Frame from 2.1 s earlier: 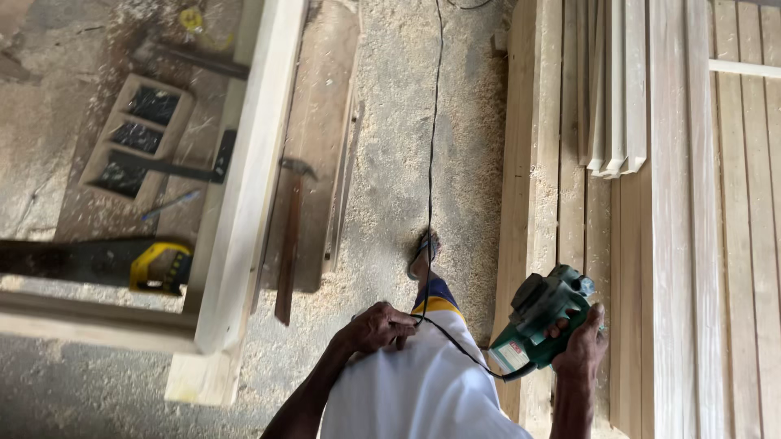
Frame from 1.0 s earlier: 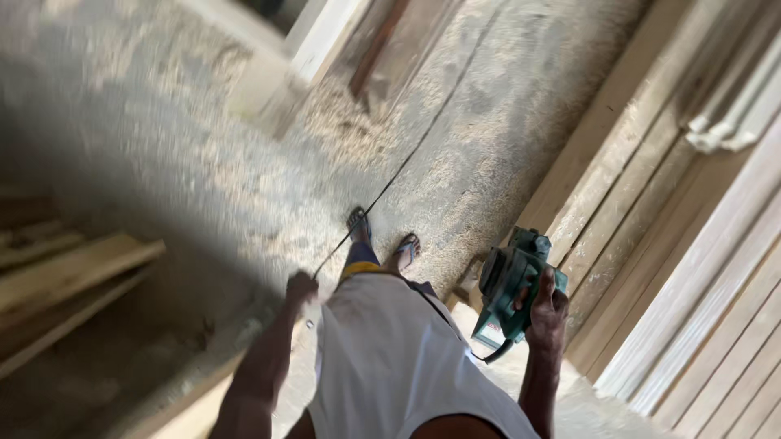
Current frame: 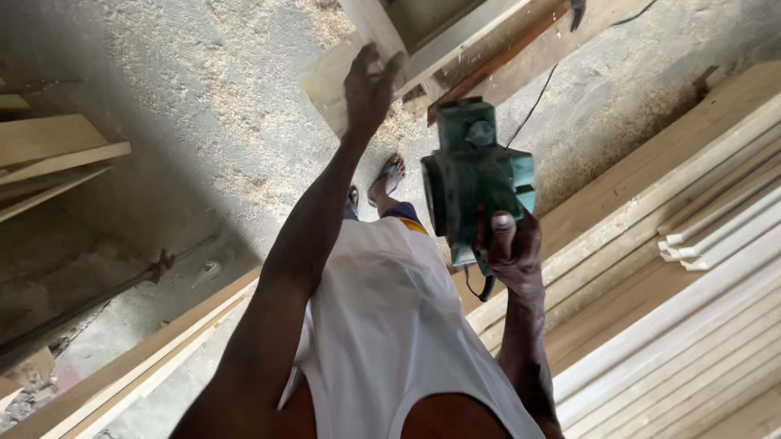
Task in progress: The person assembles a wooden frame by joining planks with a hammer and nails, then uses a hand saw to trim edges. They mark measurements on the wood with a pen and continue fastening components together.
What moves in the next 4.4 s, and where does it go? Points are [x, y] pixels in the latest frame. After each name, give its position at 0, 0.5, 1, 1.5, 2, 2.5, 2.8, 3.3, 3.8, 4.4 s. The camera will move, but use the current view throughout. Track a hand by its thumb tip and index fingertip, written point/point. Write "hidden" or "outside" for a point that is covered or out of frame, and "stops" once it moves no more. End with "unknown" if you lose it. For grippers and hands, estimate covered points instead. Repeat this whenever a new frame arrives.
green electric planer: [476, 185] [444, 117] [419, 80] [384, 10] [465, 126] [464, 131] [434, 108] [404, 60] outside [452, 71]
left hand: [397, 75]/[373, 63] [334, 228]/[330, 230] [328, 219]/[325, 222] [295, 193]/[292, 196] [411, 104]/[440, 98] [429, 109]/[452, 82] [370, 88]/[370, 52] [307, 227]/[300, 217] [349, 97]/[332, 80] [338, 13]/outside
right hand: [502, 215]/[479, 216] [460, 159]/[458, 143] [437, 122]/[432, 105] [399, 23]/[396, 49] [485, 172]/[496, 135] [484, 181]/[496, 151] [455, 158]/[463, 121] [425, 98]/[426, 85] outside [482, 73]/[449, 99]

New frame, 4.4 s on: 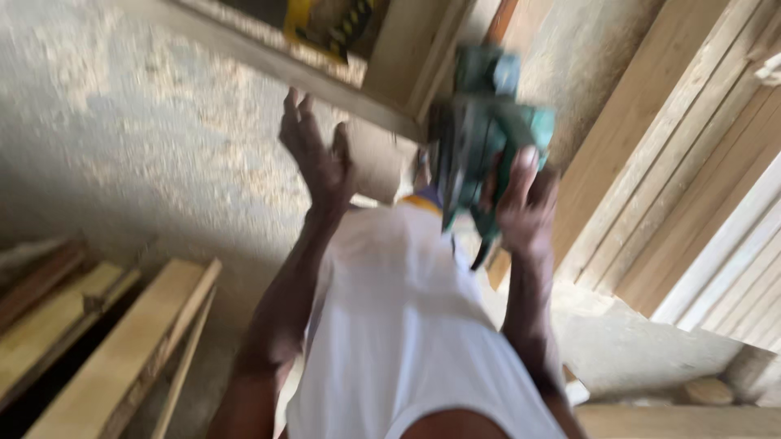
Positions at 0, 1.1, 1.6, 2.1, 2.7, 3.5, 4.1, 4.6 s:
green electric planer: [486, 140] [518, 123] [460, 175] [410, 126] [430, 112] [630, 183] [672, 160] [676, 140]
left hand: [341, 124]/[309, 96] [291, 19]/[290, 16] unknown
right hand: [524, 143]/[491, 159] [538, 135]/[505, 132] [492, 220]/[489, 219] [422, 168]/[427, 136] [581, 159]/[559, 126] outside/[771, 188] outside outside

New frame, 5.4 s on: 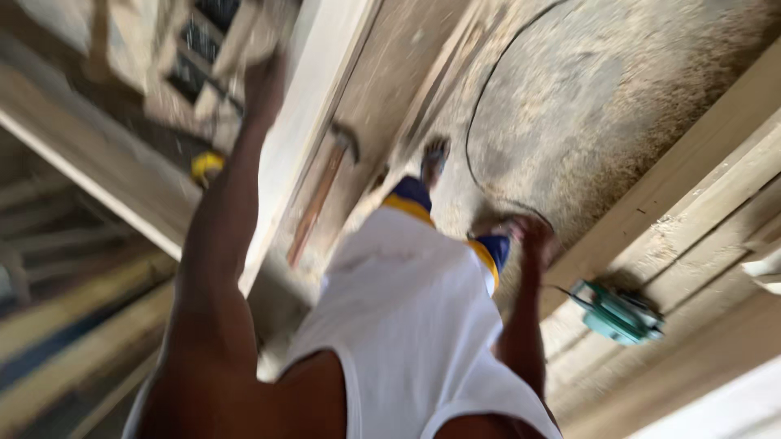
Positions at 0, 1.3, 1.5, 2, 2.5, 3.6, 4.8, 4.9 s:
claw hammer with wooden handle: [320, 195] [383, 148] [451, 145] [505, 192] [578, 13] outside outside [404, 0]
left hand: [281, 55]/[277, 81] [186, 81]/[177, 79] [199, 84]/[181, 82] [149, 37]/[123, 15] outside outside outside outside
right hand: [526, 216]/[522, 207] [415, 99]/[411, 119] [511, 71]/[495, 87] [520, 133]/[503, 145] outside/[567, 13] outside outside outside

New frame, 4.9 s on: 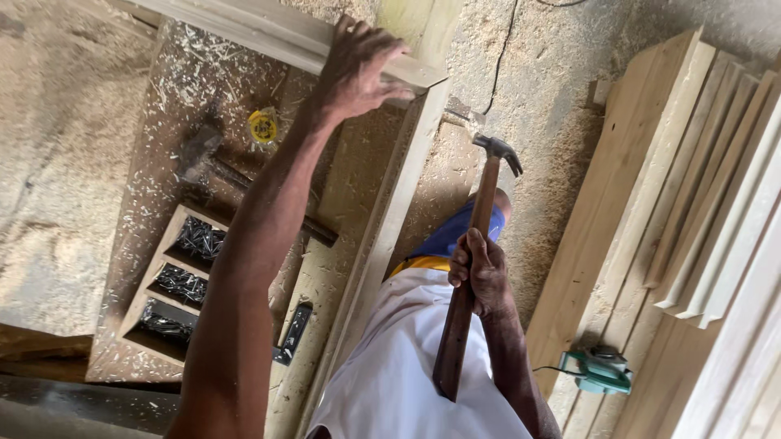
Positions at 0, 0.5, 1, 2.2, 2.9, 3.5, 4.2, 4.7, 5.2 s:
claw hammer with wooden handle: [471, 263] [445, 250] [440, 256] [434, 265] [438, 261] [431, 260] [459, 254] [452, 243] [457, 247]
left hand: [409, 89]/[401, 50] [419, 86]/[406, 42] [418, 90]/[407, 46] [431, 90]/[404, 49] [428, 77]/[406, 55] [440, 92]/[407, 52] [441, 93]/[407, 57] [432, 90]/[407, 53] [411, 75]/[406, 42]
right hand: [472, 228]/[460, 241] [445, 221]/[438, 238] [438, 218]/[431, 239] [436, 218]/[430, 235] [436, 219]/[429, 238] [436, 217]/[430, 236] [473, 211]/[457, 220] [460, 200]/[452, 219] [469, 216]/[462, 220]

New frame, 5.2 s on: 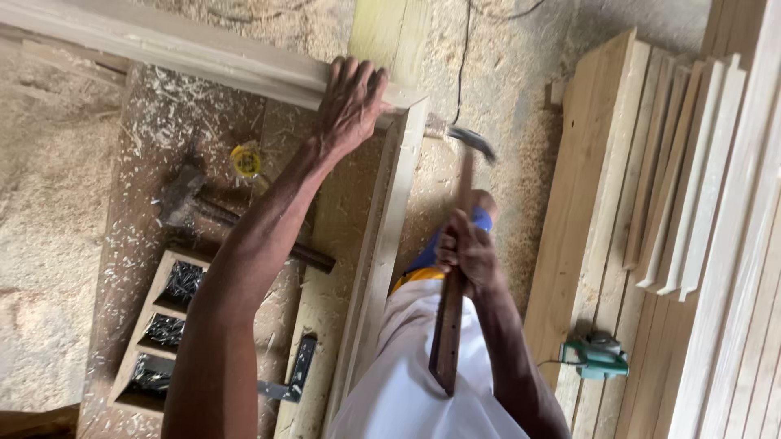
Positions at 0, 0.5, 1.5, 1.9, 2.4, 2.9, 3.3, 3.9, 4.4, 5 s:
claw hammer with wooden handle: [456, 256] [496, 243] [504, 234] [520, 245] [492, 240] [457, 250] [476, 245] [465, 242] [426, 258] [477, 258]
left hand: [390, 96]/[383, 67] [382, 92]/[380, 65] [375, 89]/[381, 63] [373, 100]/[380, 75] [376, 95]/[383, 69] [374, 98]/[379, 69] [377, 101]/[380, 75] [383, 99]/[378, 68] [391, 98]/[380, 62] [432, 147]/[420, 148]
right hand: [464, 225]/[458, 229] [503, 218]/[486, 224] [526, 207]/[507, 211] [531, 216]/[514, 210] [524, 215]/[494, 223] [498, 210]/[469, 223] [474, 209]/[467, 222] [460, 215]/[454, 209] [431, 215]/[425, 238] [475, 224]/[468, 241]

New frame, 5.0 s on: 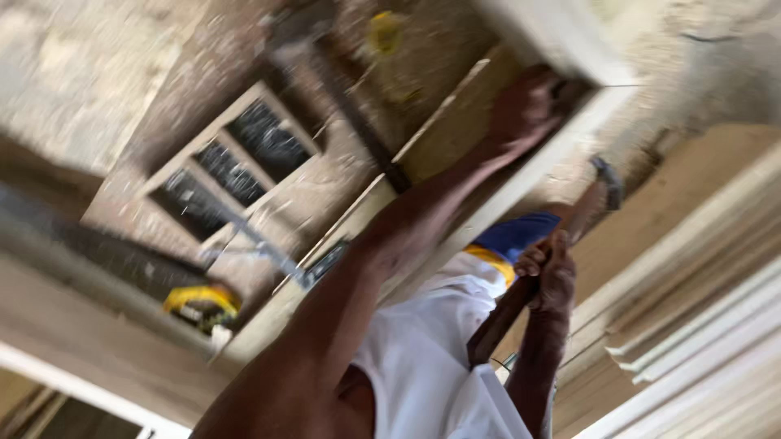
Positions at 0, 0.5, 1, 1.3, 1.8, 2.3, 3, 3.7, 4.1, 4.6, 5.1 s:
claw hammer with wooden handle: [543, 266] [575, 273] [576, 265] [555, 281] [537, 249] [537, 253] [612, 306] [764, 200] outside outside outside
black metal try square: [262, 246] [262, 246] [258, 243] [282, 229] [397, 199] [419, 86] [520, 15] [510, 17] [520, 11] [511, 2] outside
left hand: [589, 141]/[573, 133] [336, 204]/[323, 189] [290, 252]/[265, 251] [304, 234]/[308, 236] [395, 263]/[395, 253] [463, 132]/[451, 134] [561, 49]/[542, 64] [559, 58]/[530, 47] [572, 51]/[541, 51] [573, 75]/[534, 65] [582, 55]/[548, 52]
right hand: [564, 235]/[544, 246] [592, 238]/[574, 254] [595, 236]/[581, 252] [583, 245]/[564, 256] [562, 239]/[556, 216] [559, 217]/[533, 233] [641, 285]/[619, 289] [735, 195]/[741, 207] [773, 42]/[771, 62] outside outside

